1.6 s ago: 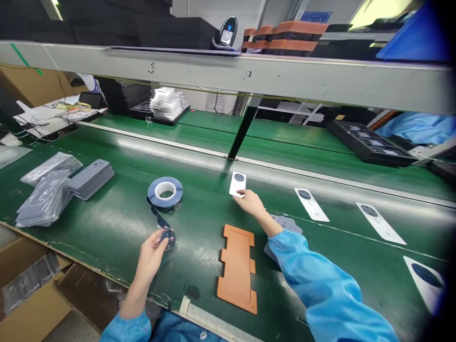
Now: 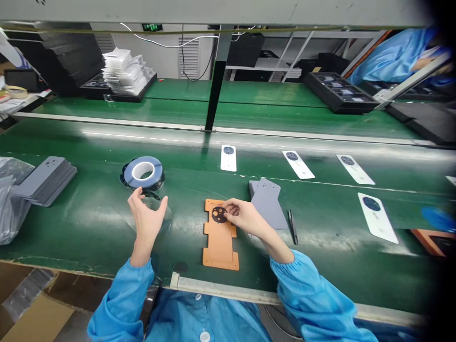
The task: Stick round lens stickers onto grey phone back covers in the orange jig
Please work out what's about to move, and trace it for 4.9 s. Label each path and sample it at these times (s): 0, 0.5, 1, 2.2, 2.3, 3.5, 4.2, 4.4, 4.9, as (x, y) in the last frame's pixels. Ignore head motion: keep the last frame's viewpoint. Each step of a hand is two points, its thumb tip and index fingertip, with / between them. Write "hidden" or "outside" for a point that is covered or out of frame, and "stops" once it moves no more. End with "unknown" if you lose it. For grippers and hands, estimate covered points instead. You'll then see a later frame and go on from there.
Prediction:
left hand: (165, 199)/(143, 188) (209, 216)/(207, 216) (211, 216)/(207, 218) (210, 216)/(206, 218) (210, 216)/(206, 218) (211, 217)/(206, 218) (225, 231)/(229, 216) (227, 231)/(229, 215) (228, 237)/(235, 219)
right hand: (228, 215)/(223, 210) (229, 214)/(220, 209) (227, 213)/(222, 210) (232, 215)/(229, 216) (231, 215)/(230, 215) (236, 217)/(229, 217) (263, 195)/(269, 182) (268, 195)/(280, 180) (267, 196)/(274, 182)

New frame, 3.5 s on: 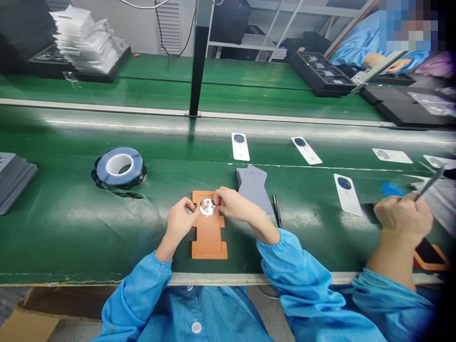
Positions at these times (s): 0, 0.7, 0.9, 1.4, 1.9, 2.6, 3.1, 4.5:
grey and white phone back cover: (252, 185) (250, 188) (251, 187) (250, 186) (225, 213) (208, 224) (209, 224) (194, 148)
left hand: (198, 210)/(193, 211) (213, 222)/(216, 207) (214, 223)/(216, 206) (216, 228)/(222, 210) (193, 232)/(182, 207) (203, 243)/(194, 211) (203, 242)/(193, 211) (127, 220)/(125, 210)
right hand: (223, 207)/(217, 207) (249, 183)/(255, 169) (255, 182)/(266, 166) (254, 183)/(260, 168) (232, 197)/(229, 180) (202, 222)/(198, 205) (212, 220)/(209, 207) (201, 153)/(202, 150)

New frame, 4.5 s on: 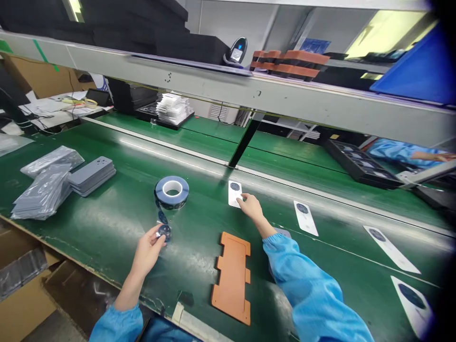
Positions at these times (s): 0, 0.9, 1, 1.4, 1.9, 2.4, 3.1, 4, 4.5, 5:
grey and white phone back cover: (234, 194) (251, 199) stops
grey and white phone back cover: (288, 257) (288, 257) (288, 257) (288, 257) (288, 257) (288, 257) (288, 257) (253, 267) (236, 270) (238, 270)
round black lens sticker: (165, 233) (223, 251) (233, 255) (236, 251) (235, 251) (237, 252) (238, 252) (235, 252) hidden hidden
left hand: (168, 234)/(164, 225) (182, 208)/(181, 213) (182, 205)/(182, 209) (210, 243)/(211, 242) (225, 248)/(222, 245) (226, 249)/(222, 247) (226, 251)/(222, 249) (228, 262)/(224, 245) (228, 273)/(228, 247) (225, 270)/(224, 254)
right hand: (238, 200)/(238, 197) (231, 247)/(229, 253) (238, 248)/(239, 257) (242, 254)/(242, 252) (240, 254)/(241, 253) (241, 253)/(243, 255) (251, 258)/(250, 256) (264, 246)/(258, 239) (239, 257)/(234, 241) (231, 265)/(228, 251)

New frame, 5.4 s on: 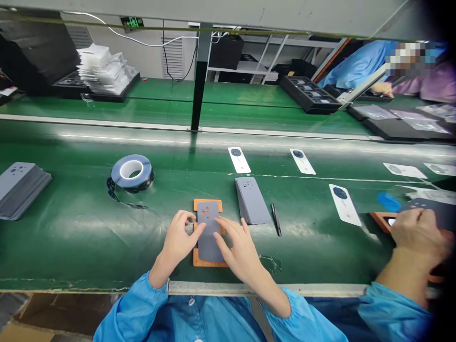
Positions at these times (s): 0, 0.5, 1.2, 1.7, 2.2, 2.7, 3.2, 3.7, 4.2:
grey and white phone back cover: (209, 232) (184, 227) (197, 160) (224, 159) stops
blue roll of lens stickers: (132, 172) (132, 172) (132, 172) (134, 177) (139, 179) (143, 176) (141, 170) stops
round black lens sticker: hidden hidden hidden hidden (166, 215) (185, 212) (209, 213) stops
left hand: (200, 224)/(195, 222) (184, 219)/(174, 205) (148, 218)/(144, 207) (157, 231)/(156, 210) (151, 204)/(151, 203) (154, 190)/(156, 194) (163, 205)/(151, 198) (184, 213)/(182, 218) (200, 214)/(196, 216)
right hand: (216, 235)/(213, 223) (200, 235)/(195, 217) (206, 163)/(207, 164) (163, 208)/(157, 200) (166, 218)/(162, 207) (194, 211)/(193, 212) (212, 216)/(211, 214) stops

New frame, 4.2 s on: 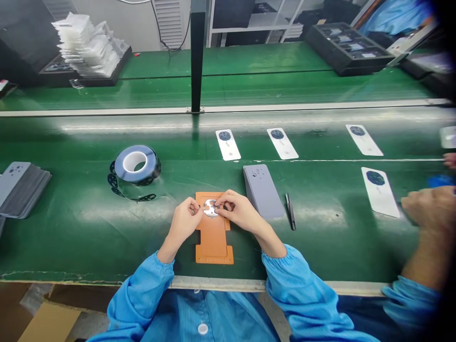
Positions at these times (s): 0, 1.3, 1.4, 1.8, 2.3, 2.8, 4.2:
grey and white phone back cover: (265, 191) (264, 193) (266, 190) (267, 192) (264, 194) (214, 224) (210, 230)
left hand: (202, 210)/(197, 212) (197, 215)/(197, 215) (198, 216)/(197, 215) (198, 220)/(198, 216) (198, 219)/(197, 216) (207, 233)/(198, 215) (204, 240)/(201, 228)
right hand: (217, 209)/(216, 208) (256, 177)/(257, 164) (260, 174)/(261, 162) (262, 172)/(262, 166) (266, 172)/(268, 163) (217, 203)/(220, 195) (215, 213)/(209, 201)

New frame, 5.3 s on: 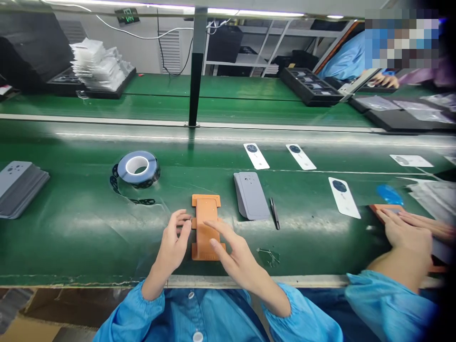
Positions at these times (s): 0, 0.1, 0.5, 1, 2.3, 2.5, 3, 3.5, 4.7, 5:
grey and white phone back cover: (186, 226) (189, 226) (187, 205) (202, 156) (216, 155) stops
round black lens sticker: hidden hidden hidden hidden (170, 219) (198, 209) (207, 208) stops
left hand: (188, 221)/(187, 212) (187, 222)/(180, 209) (175, 216)/(164, 202) (154, 206)/(151, 209) (170, 228)/(164, 222) (168, 222)/(158, 231) (196, 208)/(192, 208) (199, 207)/(193, 208) (198, 212)/(194, 211) (197, 212)/(193, 212)
right hand: (212, 238)/(203, 221) (211, 237)/(203, 222) (199, 217)/(196, 199) (209, 161)/(209, 157) (172, 215)/(177, 215) (201, 209)/(206, 207) (211, 208)/(216, 207) (212, 208)/(217, 207) stops

